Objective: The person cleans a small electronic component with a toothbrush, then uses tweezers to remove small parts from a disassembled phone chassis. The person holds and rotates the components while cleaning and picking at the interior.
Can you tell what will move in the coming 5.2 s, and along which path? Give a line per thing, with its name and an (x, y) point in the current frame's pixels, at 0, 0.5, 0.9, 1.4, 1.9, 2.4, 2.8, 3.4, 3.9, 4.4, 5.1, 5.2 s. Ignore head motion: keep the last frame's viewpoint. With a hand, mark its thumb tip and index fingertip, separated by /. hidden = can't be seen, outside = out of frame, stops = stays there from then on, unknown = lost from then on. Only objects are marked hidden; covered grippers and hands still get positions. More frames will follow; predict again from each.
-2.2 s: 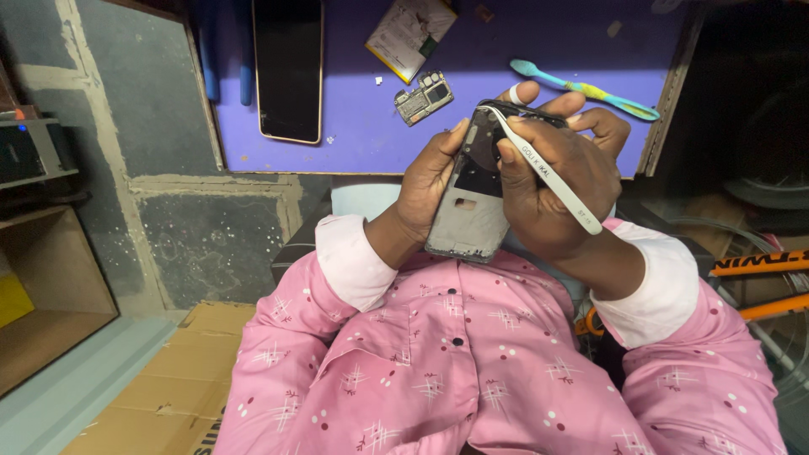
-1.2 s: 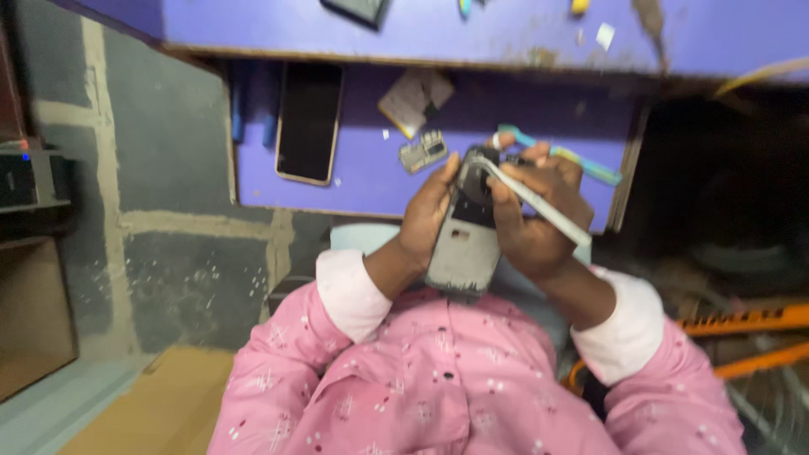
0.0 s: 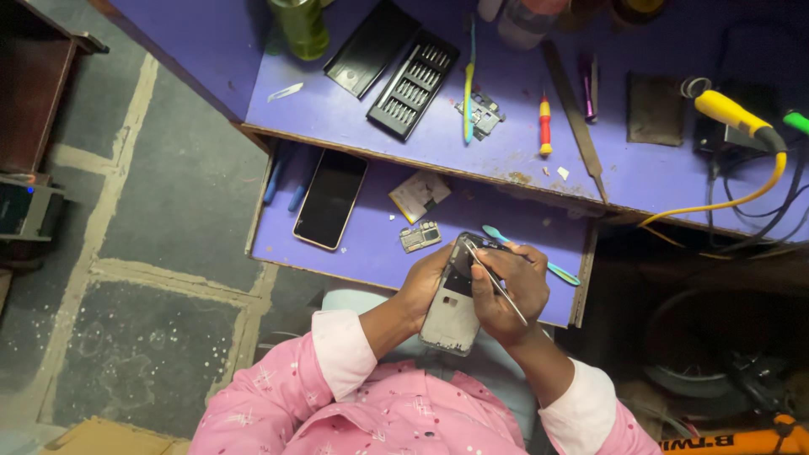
curved metal tweezers: (497, 283) (489, 288) (489, 297) (500, 290) (483, 294) (497, 283) (488, 287) (493, 285) (491, 285) stops
left hand: (456, 243)/(474, 252) (448, 232)/(483, 241) (445, 233)/(483, 236) (435, 228)/(470, 227) (433, 224)/(468, 223) (450, 226)/(489, 230) (448, 236)/(482, 244) stops
right hand: (472, 265)/(481, 255) (466, 273)/(478, 262) (468, 282)/(483, 266) (475, 273)/(484, 268) (465, 279)/(475, 265) (475, 265)/(489, 258) (464, 274)/(481, 265) stops

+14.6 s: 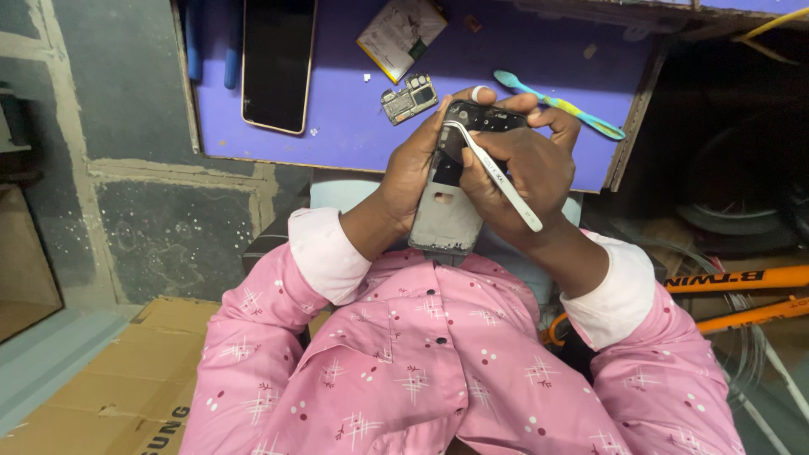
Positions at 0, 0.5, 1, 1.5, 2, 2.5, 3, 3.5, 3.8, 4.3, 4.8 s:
left hand: (441, 107)/(486, 104) (442, 98)/(484, 106) (443, 97)/(485, 103) (443, 97)/(479, 107) (442, 96)/(479, 103) (441, 95)/(477, 102) stops
right hand: (461, 155)/(474, 147) (461, 155)/(477, 142) (460, 150)/(475, 142) (456, 157)/(468, 149) (450, 158)/(463, 152) (449, 163)/(463, 157) (453, 163)/(462, 159) (453, 161)/(468, 151) (455, 160)/(469, 150) (449, 165)/(460, 158) (453, 158)/(468, 148)

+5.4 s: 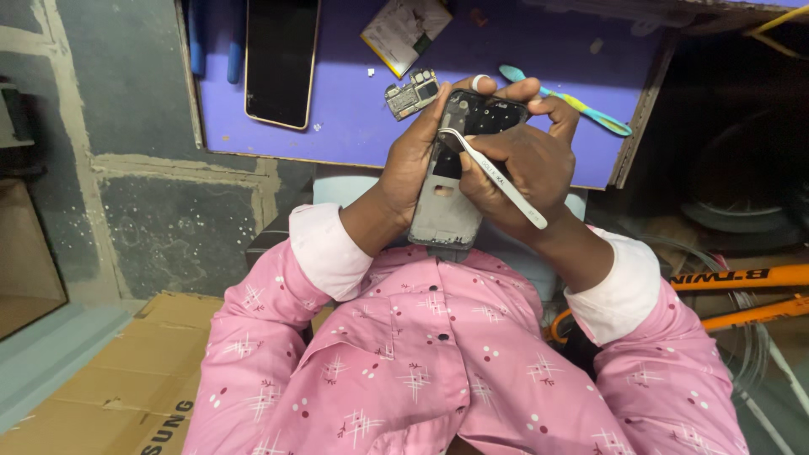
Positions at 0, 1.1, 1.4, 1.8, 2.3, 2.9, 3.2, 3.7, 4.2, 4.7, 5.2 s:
disassembled phone chassis: (456, 171) (459, 169) (460, 171) (460, 171) (461, 172) (459, 167) (443, 172) (428, 185) (453, 205) (441, 240) (454, 210)
curved metal tweezers: (497, 176) (497, 172) (506, 169) (504, 168) (504, 162) (533, 168) (585, 151) (578, 173) (542, 165) (539, 192) (565, 167)
left hand: (443, 84)/(486, 98) (448, 84)/(486, 98) (451, 84)/(492, 100) (450, 85)/(490, 100) (451, 86)/(489, 102) (425, 71)/(478, 94) (351, 69)/(459, 105) (343, 85)/(447, 136) (478, 144)/(513, 116) (502, 183)/(528, 143) (447, 106)/(510, 133)
right hand: (457, 159)/(472, 151) (462, 158)/(473, 150) (471, 148)/(483, 137) (467, 145)/(481, 135) (466, 144)/(483, 128) (498, 152)/(512, 135) (561, 136)/(587, 98) (554, 171)/(586, 132) (480, 182)/(508, 126) (489, 183)/(484, 176) (530, 154)/(528, 117)

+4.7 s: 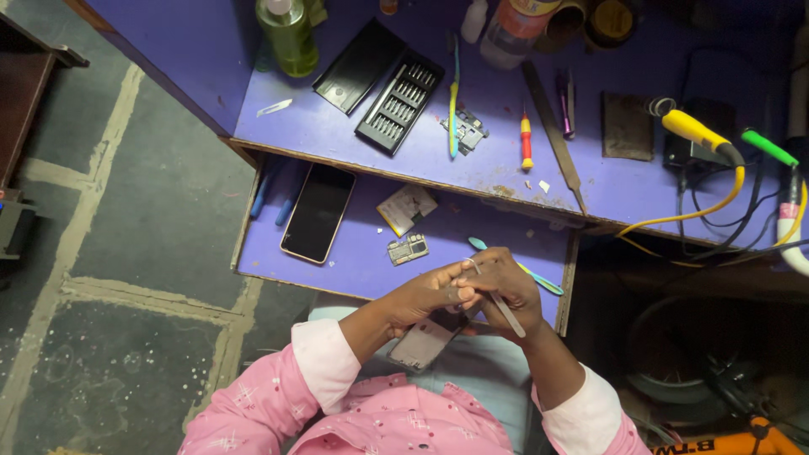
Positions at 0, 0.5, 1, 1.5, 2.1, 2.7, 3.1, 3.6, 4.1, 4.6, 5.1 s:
disassembled phone chassis: (427, 337) (439, 314) (431, 293) (371, 267) (409, 258) (416, 269) (428, 270) (433, 278) (435, 281) (436, 283) (443, 289)
curved metal tweezers: (498, 300) (513, 283) (517, 279) (519, 269) (518, 272) (502, 268) (498, 297) (480, 281) stops
left hand: (473, 292)/(488, 273) (438, 242)/(477, 264) (417, 223)/(449, 235) (457, 262)/(446, 234) (475, 301)/(473, 273) (392, 207)/(421, 208) (411, 212)/(448, 215) (421, 219)/(453, 228) (425, 224)/(454, 235) (428, 225)/(458, 237) (436, 232)/(465, 244)
right hand: (465, 293)/(462, 285) (491, 273)/(488, 252) (508, 263)/(507, 246) (505, 254)/(508, 245) (505, 254)/(510, 243) (483, 259)/(498, 244) (477, 291)/(482, 277) (461, 280)/(472, 263) (463, 272)/(472, 257) (461, 271)/(469, 263) (463, 269)/(467, 261)

